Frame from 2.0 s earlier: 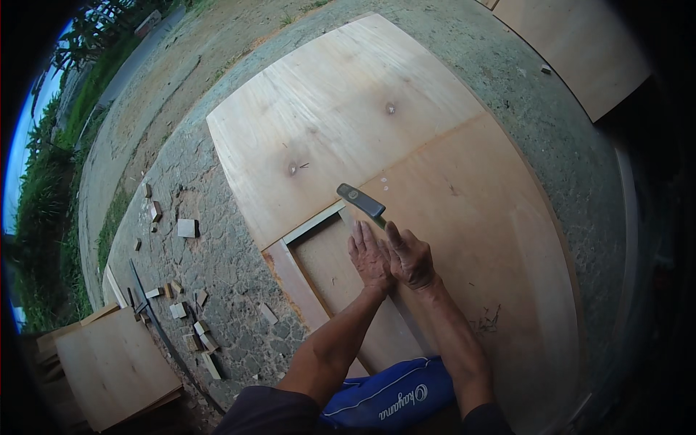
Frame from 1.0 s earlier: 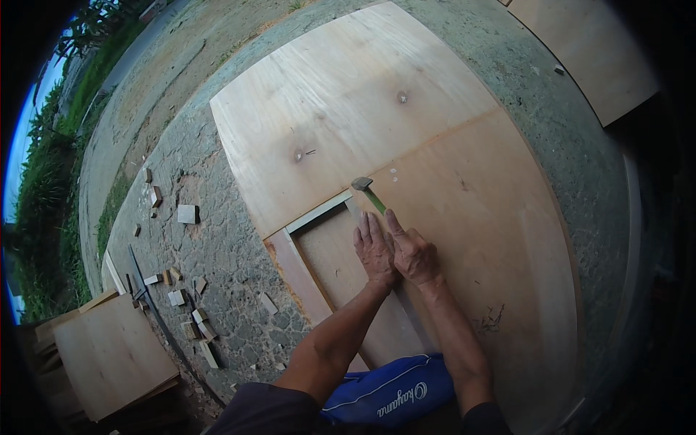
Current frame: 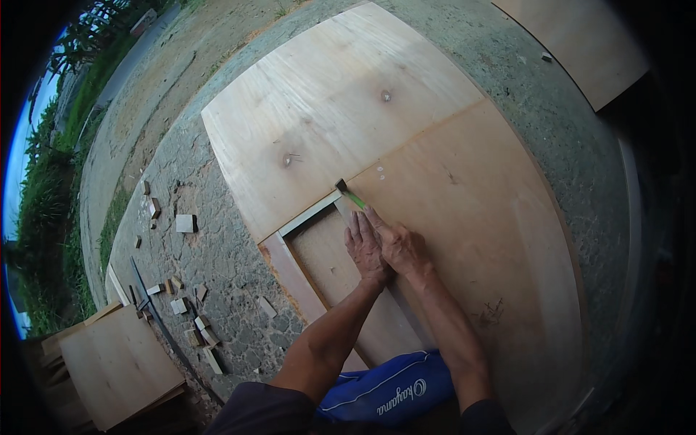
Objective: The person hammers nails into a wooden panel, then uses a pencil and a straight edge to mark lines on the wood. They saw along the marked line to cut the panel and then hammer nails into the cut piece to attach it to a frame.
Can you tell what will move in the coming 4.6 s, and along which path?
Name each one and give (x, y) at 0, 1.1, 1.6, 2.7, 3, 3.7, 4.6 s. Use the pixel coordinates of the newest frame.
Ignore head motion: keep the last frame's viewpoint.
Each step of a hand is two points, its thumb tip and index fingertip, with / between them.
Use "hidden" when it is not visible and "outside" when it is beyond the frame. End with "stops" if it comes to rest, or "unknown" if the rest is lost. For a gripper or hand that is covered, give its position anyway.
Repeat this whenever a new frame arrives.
hammer with green handle: (358, 201) (528, 375) (481, 411) (453, 414) (462, 409) (483, 397) (527, 335)
left hand: (388, 235)/(364, 213) (299, 152)/(294, 154) (295, 138)/(289, 136) (429, 259)/(430, 254) (426, 254)/(427, 248) (447, 212)/(449, 207) (470, 126)/(472, 119)
right hand: (382, 236)/(370, 208) (506, 399)/(525, 383) (462, 427)/(482, 425) (548, 305)/(561, 299) (561, 276)/(566, 271) (481, 378)/(496, 373) (513, 341)/(523, 337)

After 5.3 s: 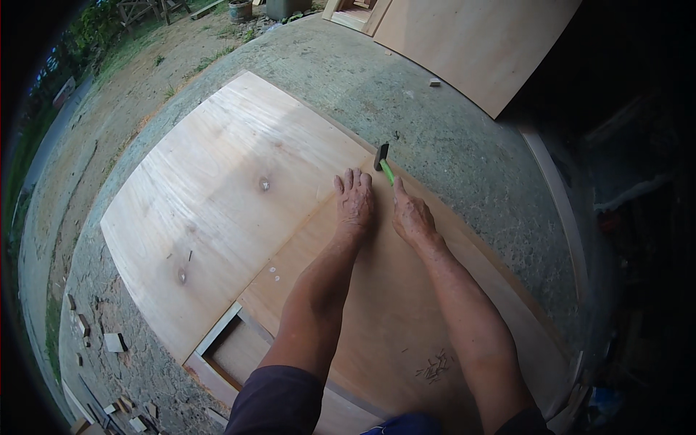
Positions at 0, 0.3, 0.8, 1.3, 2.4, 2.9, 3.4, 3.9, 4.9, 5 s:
hammer with green handle: (389, 174) (396, 188) (363, 152) (396, 182) (404, 174) (400, 160) (405, 152) (397, 168) (476, 313) (477, 313)
left hand: (365, 190)/(364, 179) (355, 191)/(359, 182) (350, 193)/(352, 182) (348, 192)/(354, 185) (370, 160)/(364, 157) (371, 161)/(365, 156) (366, 158)/(362, 151) (355, 161)/(356, 149) (393, 332)/(400, 326) (391, 344)/(399, 336)
right hand: (399, 202)/(401, 174) (404, 225)/(407, 191) (401, 180)/(394, 160) (405, 212)/(411, 185) (398, 212)/(405, 185) (396, 204)/(401, 171) (400, 193)/(407, 165) (394, 200)/(403, 170) (462, 337)/(476, 319) (459, 335)/(474, 318)

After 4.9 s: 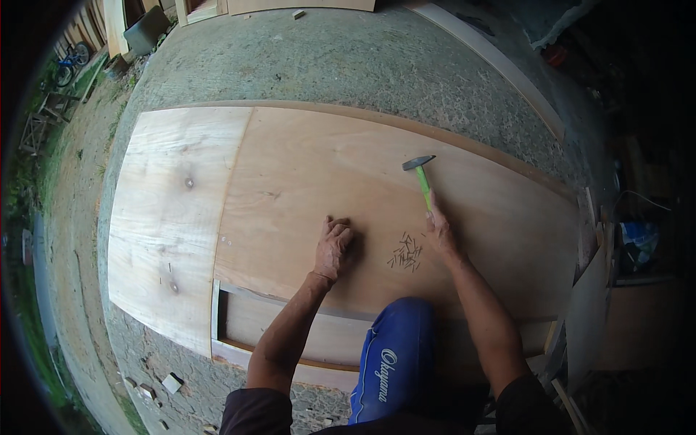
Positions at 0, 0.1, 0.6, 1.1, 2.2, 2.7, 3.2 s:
hammer with green handle: (424, 186) (426, 185) (427, 187) (431, 186) (243, 181) (238, 169) (244, 184)
left hand: (354, 239)/(356, 230) (359, 251)/(361, 240) (349, 248)/(349, 237) (242, 189)/(240, 185) (239, 185)/(230, 182) (229, 190)/(219, 184) (228, 189)/(221, 183)
right hand: (432, 216)/(436, 192) (429, 215)/(434, 192) (429, 213)/(436, 190) (434, 211)/(439, 189) (278, 206)/(260, 179) (271, 206)/(254, 178) (283, 212)/(260, 187)

